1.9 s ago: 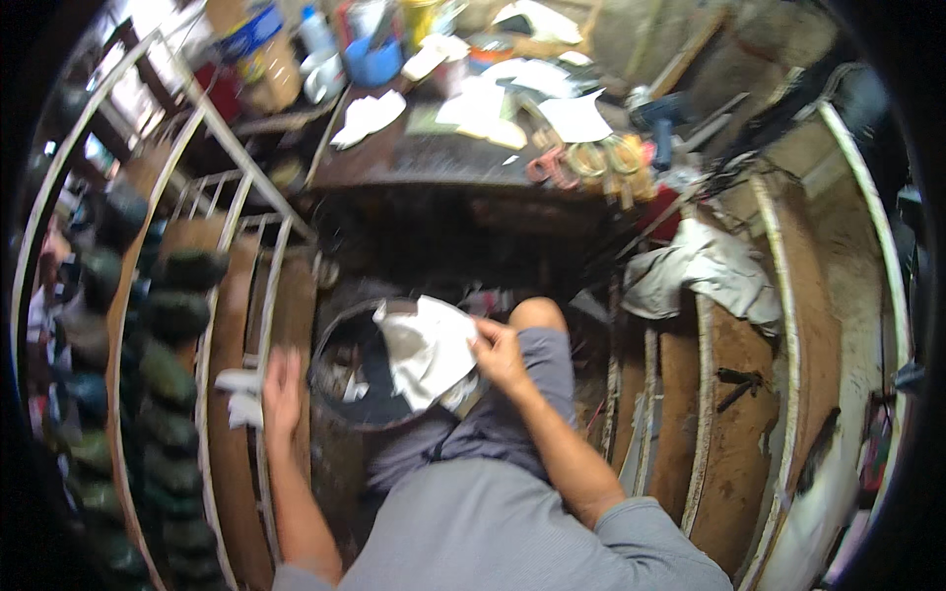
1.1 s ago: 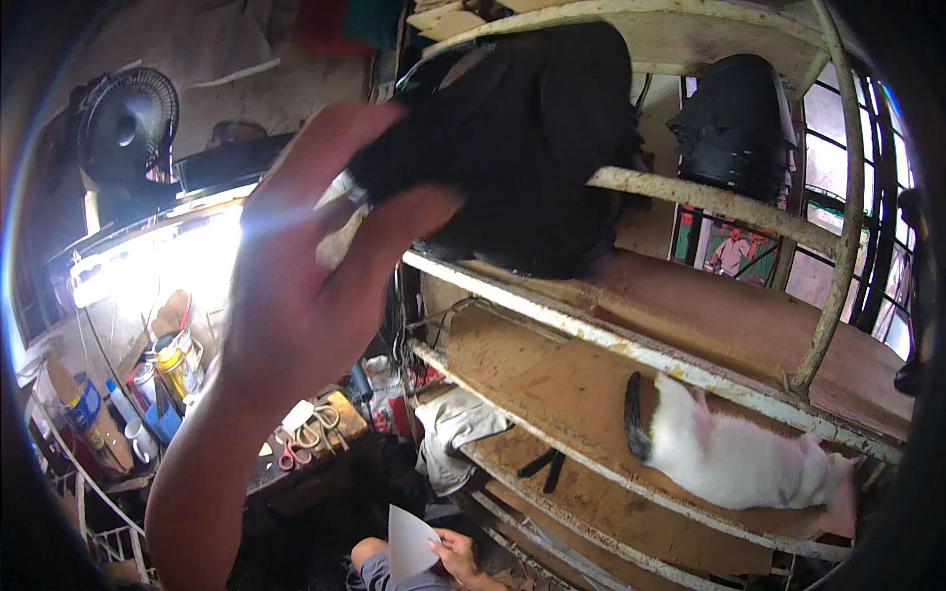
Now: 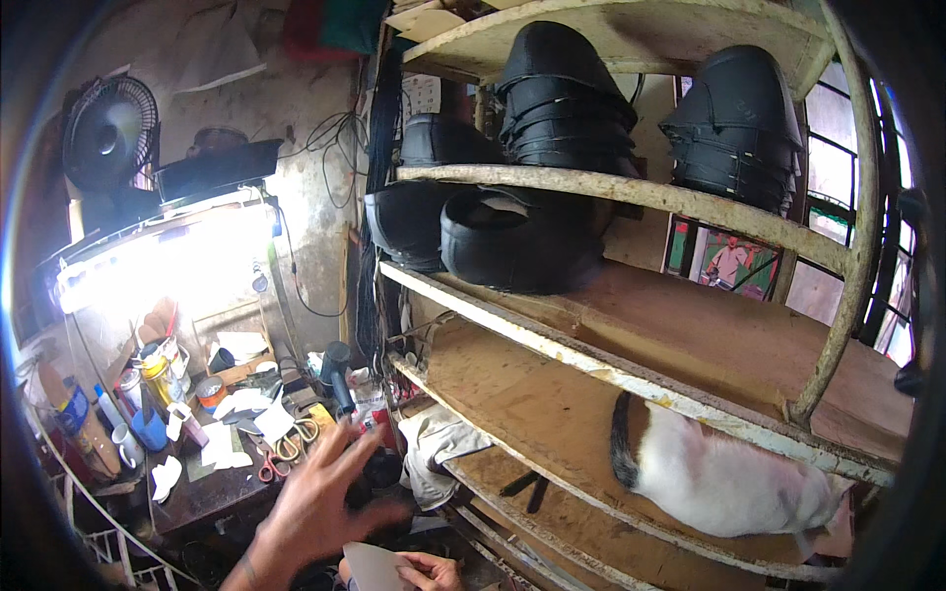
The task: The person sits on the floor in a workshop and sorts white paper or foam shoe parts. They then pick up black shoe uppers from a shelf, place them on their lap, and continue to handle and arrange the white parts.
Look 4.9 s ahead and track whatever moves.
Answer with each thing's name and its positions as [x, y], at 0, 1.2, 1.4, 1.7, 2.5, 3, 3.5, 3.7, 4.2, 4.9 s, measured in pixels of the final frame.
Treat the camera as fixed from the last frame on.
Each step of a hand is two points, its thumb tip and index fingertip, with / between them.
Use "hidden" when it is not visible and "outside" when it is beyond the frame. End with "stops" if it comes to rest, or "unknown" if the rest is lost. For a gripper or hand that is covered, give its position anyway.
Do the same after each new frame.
white toe-shaped sheet: [372, 569] outside outside outside outside outside outside stops
left hand: [399, 506]/[376, 439] outside stops
right hand: [401, 570]/[393, 560] [565, 96]/[565, 40] [561, 105]/[564, 42] [569, 130]/[550, 40] [564, 137]/[527, 46] [554, 142]/[535, 71] [693, 80]/[701, 56] [752, 123]/[740, 34] [753, 135]/[734, 44] [741, 162]/[731, 57]

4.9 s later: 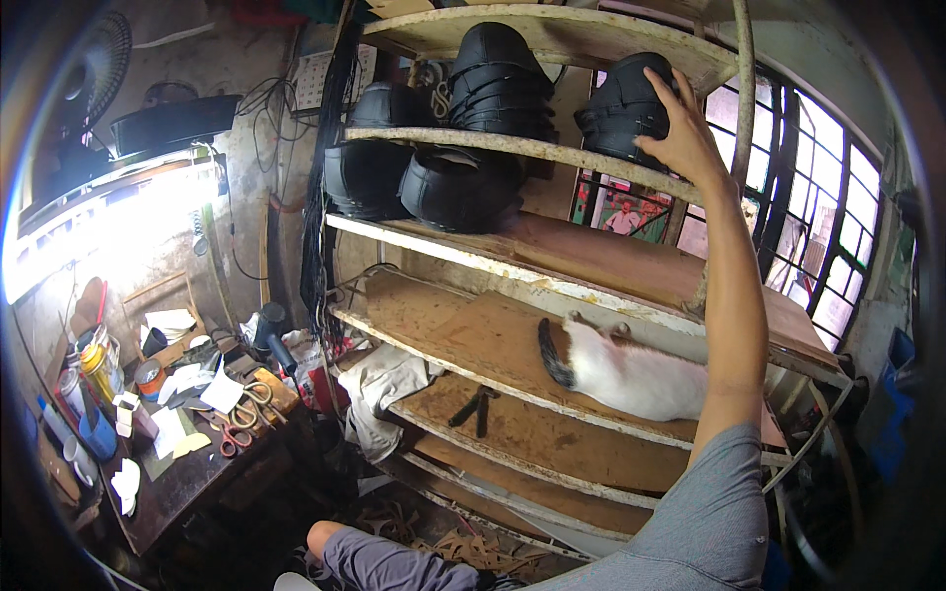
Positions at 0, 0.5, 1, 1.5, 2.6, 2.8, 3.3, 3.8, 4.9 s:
white toe-shaped sheet: [293, 582] [293, 581] outside outside outside outside hidden hidden outside
black shoe upper: [367, 174] [367, 174] [367, 174] [354, 180] [342, 186] [312, 224] outside outside [349, 453]
right hand: [642, 139]/[648, 68] [638, 133]/[644, 61] [509, 108]/[502, 74] [344, 170]/[349, 146] [347, 229]/[352, 199] [323, 298]/[325, 270] outside outside [408, 512]/[397, 495]

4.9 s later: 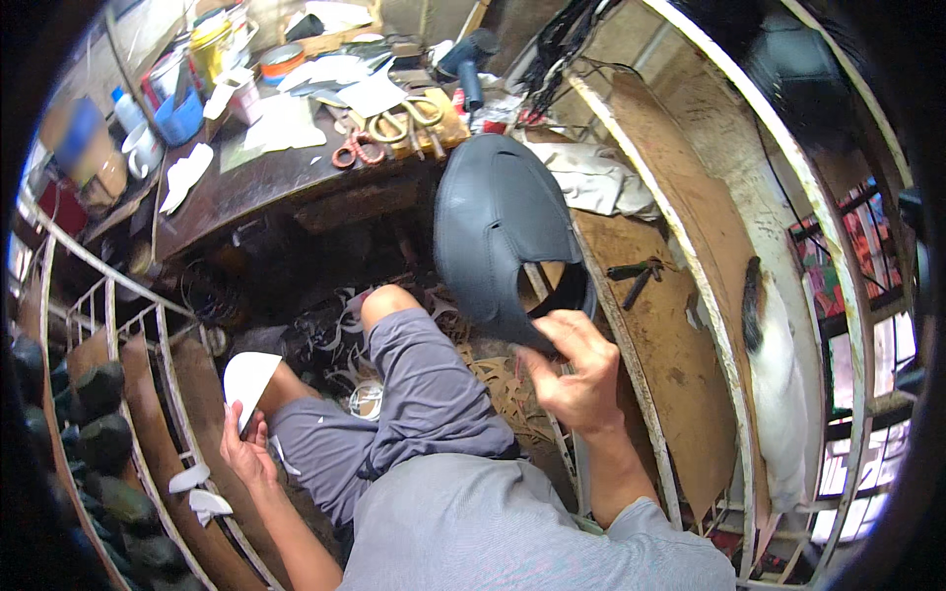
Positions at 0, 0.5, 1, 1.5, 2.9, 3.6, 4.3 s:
white toe-shaped sheet: [248, 381] [253, 366] [257, 385] hidden [322, 357] [318, 404] [320, 408]
black shoe upper: [506, 236] [692, 150] [705, 135] [280, 371] [303, 431] [301, 446] [306, 438]
left hand: [225, 411]/[232, 402] [232, 397]/[238, 389] [237, 415]/[247, 409] [247, 407]/[250, 395] [284, 443]/[278, 440] [295, 447]/[290, 426] [318, 435]/[292, 429]
right hand: [528, 352]/[535, 327] [690, 226]/[711, 212] [687, 160]/[705, 146] [365, 395]/[346, 401] [336, 380]/[334, 378] [330, 392]/[334, 385] [334, 389]/[340, 369]

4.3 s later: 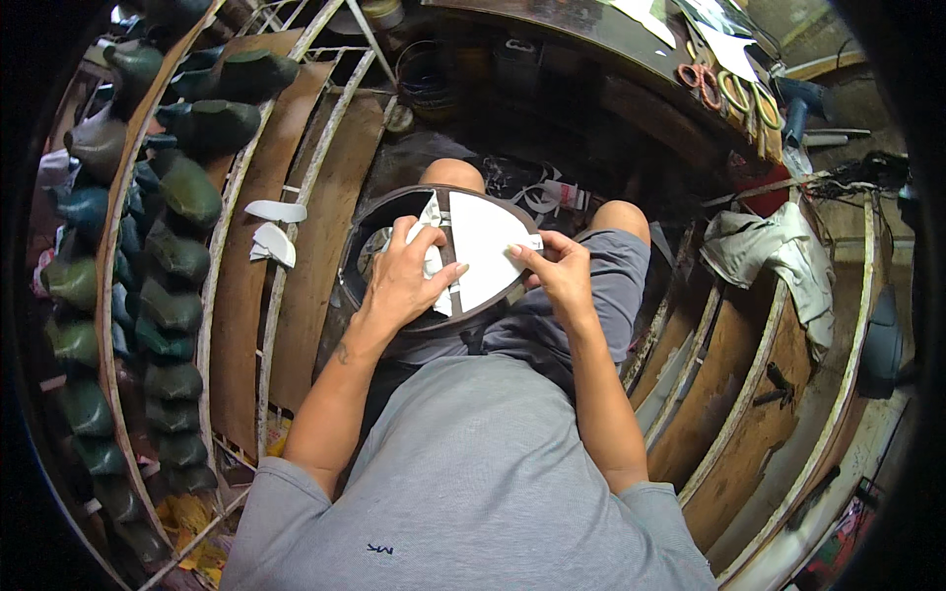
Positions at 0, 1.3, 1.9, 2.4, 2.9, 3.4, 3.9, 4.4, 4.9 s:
white toe-shaped sheet: [485, 248] [491, 253] [490, 253] [491, 253] [490, 249] [472, 258] [446, 271] [647, 235] [627, 268]
black shoe upper: [436, 260] [435, 258] [433, 258] [435, 258] [435, 257] [388, 269] [399, 266] [451, 268] [446, 290]
left hand: [461, 270]/[440, 244] [464, 272]/[465, 224] [461, 273]/[463, 222] [461, 272]/[462, 223] [454, 273]/[456, 221] [387, 261]/[361, 240] [383, 271]/[380, 236] [467, 342]/[459, 213] [402, 355]/[450, 295]
right hand: [513, 244]/[530, 231] [519, 249]/[516, 249] [511, 253]/[516, 250] [512, 250]/[516, 248] [504, 255]/[518, 248] [476, 336]/[475, 331] [493, 298]/[501, 285] [672, 260]/[672, 248] [647, 286]/[644, 278]

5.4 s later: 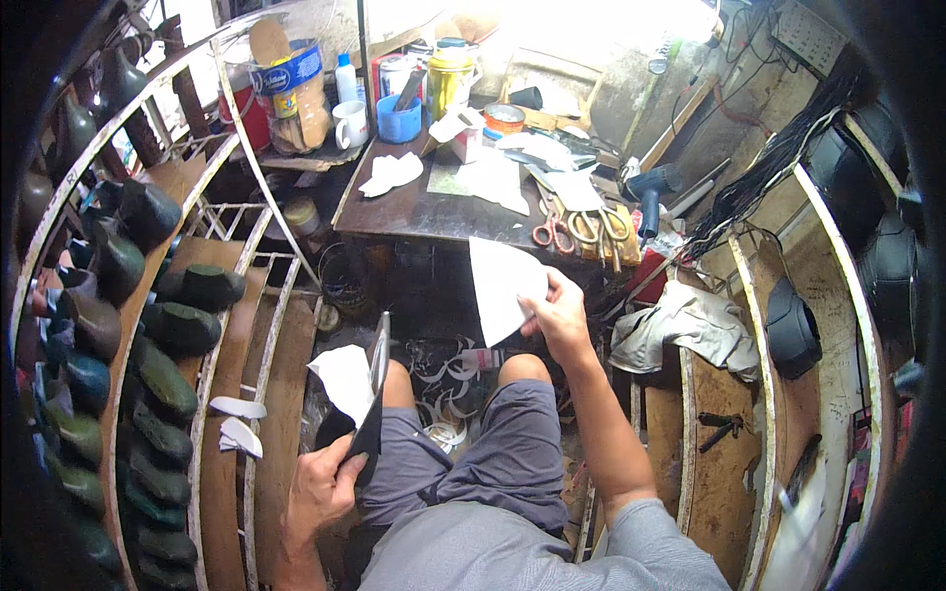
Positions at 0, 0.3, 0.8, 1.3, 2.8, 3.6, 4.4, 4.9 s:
white toe-shaped sheet: [504, 287] [485, 196] [470, 186] stops
black shoe upper: [359, 399] [360, 394] [475, 374] [802, 323] [791, 320] stops
left hand: [360, 459]/[363, 441] [358, 442]/[359, 436] [393, 396]/[411, 373] [461, 427]/[469, 411] [473, 465]/[472, 442] [462, 464]/[457, 438] [350, 349]/[349, 342] [453, 382]/[448, 368]
right hand: [521, 294]/[520, 277] [492, 213]/[512, 199] [518, 467]/[548, 433] [798, 364]/[822, 364] [810, 397]/[793, 307] [783, 397]/[777, 317] [785, 351]/[811, 328] [825, 367]/[853, 335]

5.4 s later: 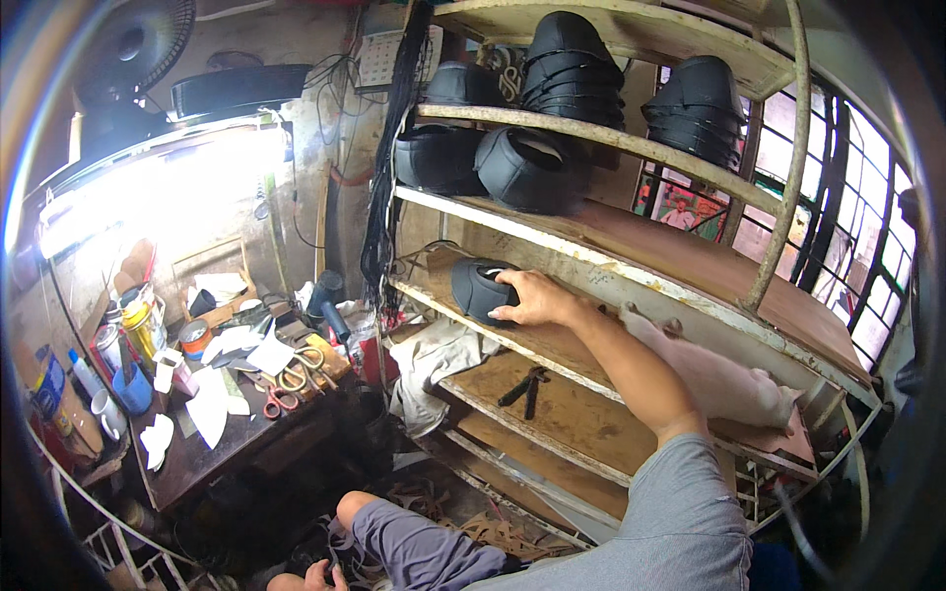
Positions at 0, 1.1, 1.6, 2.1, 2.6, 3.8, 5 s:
black shoe upper: [485, 290] [495, 293] [486, 291] [491, 294] [485, 294] [353, 587] [362, 589]
left hand: [333, 568]/[323, 561] [338, 571]/[329, 564] [342, 573]/[332, 566] [344, 575]/[336, 568] [348, 576]/[336, 569] outside/[409, 577] [449, 579]/[418, 574]
right hand: [494, 312]/[498, 274] [517, 118]/[543, 92] [497, 319]/[500, 276] [488, 201]/[509, 166] [486, 308]/[503, 282] [433, 575]/[409, 570] [415, 449]/[405, 431]

